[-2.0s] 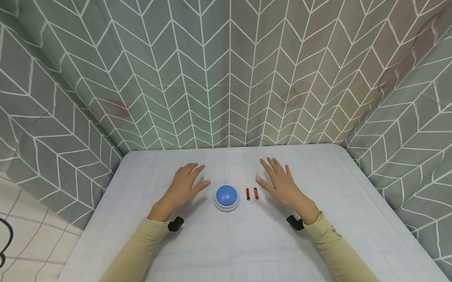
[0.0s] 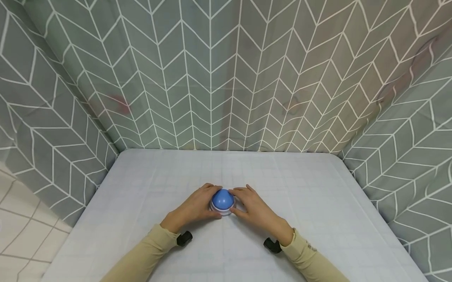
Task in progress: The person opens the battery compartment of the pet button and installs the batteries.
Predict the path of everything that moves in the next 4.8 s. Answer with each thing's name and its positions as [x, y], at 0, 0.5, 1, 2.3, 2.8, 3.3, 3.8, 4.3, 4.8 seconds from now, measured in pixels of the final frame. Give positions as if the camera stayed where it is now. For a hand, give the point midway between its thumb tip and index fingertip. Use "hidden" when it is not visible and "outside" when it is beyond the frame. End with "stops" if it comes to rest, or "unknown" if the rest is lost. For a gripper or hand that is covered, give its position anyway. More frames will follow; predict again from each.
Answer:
right hand: [228, 202] [231, 200] [230, 201] [228, 202] [230, 203] [229, 212] stops

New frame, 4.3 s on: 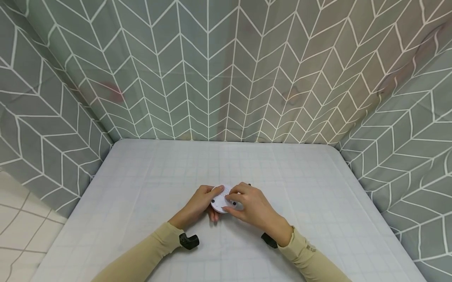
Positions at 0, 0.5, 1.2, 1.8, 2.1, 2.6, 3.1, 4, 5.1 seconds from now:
white battery compartment cover: [222, 203] [221, 204] [222, 205] [222, 203] [222, 202] [226, 205] [230, 204] [253, 183] [265, 180]
right hand: [224, 207] [225, 208] [226, 208] [226, 209] [224, 207] [225, 210] [227, 208] [251, 185] [265, 183]

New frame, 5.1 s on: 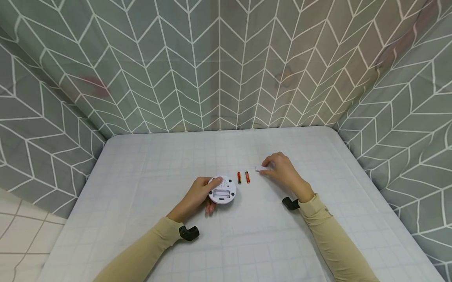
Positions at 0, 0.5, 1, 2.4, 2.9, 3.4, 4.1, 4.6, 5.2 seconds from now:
red and black battery: [248, 177] [248, 177] [248, 177] [248, 180] [252, 185] [256, 183] [246, 182] [239, 184] [234, 189]
right hand: [261, 171] [259, 169] [247, 176] [250, 182] [252, 187] [252, 188] [243, 185] [234, 191] [229, 194]

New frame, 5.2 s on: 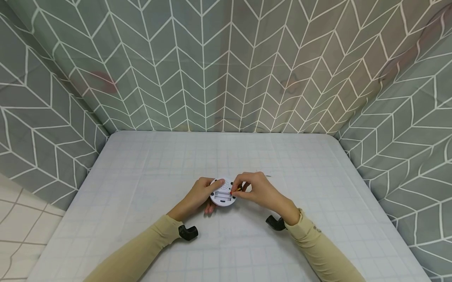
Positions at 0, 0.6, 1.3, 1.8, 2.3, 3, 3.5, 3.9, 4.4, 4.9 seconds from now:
red and black battery: [237, 190] [235, 193] [231, 193] [228, 193] [226, 195] [223, 196] [222, 196] [220, 197] stops
right hand: [231, 195] [229, 196] [225, 197] [224, 197] [226, 196] [226, 199] [225, 192] [222, 195] stops

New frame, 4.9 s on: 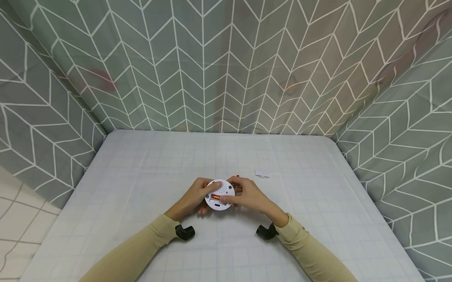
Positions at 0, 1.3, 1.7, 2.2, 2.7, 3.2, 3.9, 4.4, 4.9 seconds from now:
red and black battery: [238, 176] [240, 182] [239, 182] [239, 183] [240, 185] [239, 187] [239, 188] [238, 180] [231, 178]
right hand: [220, 194] [235, 185] [235, 183] [236, 186] [235, 188] [238, 185] [238, 189] [237, 184] [230, 182]

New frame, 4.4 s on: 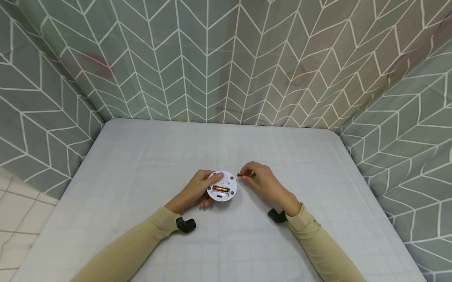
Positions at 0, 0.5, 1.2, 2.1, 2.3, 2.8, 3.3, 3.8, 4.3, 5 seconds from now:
red and black battery: [242, 175] [235, 173] [225, 187] [220, 193] [220, 195] [220, 195] [220, 196] [222, 198] [221, 198] hidden
right hand: [240, 178] [234, 177] [223, 190] [217, 198] [216, 199] [217, 199] [217, 199] [214, 204] stops

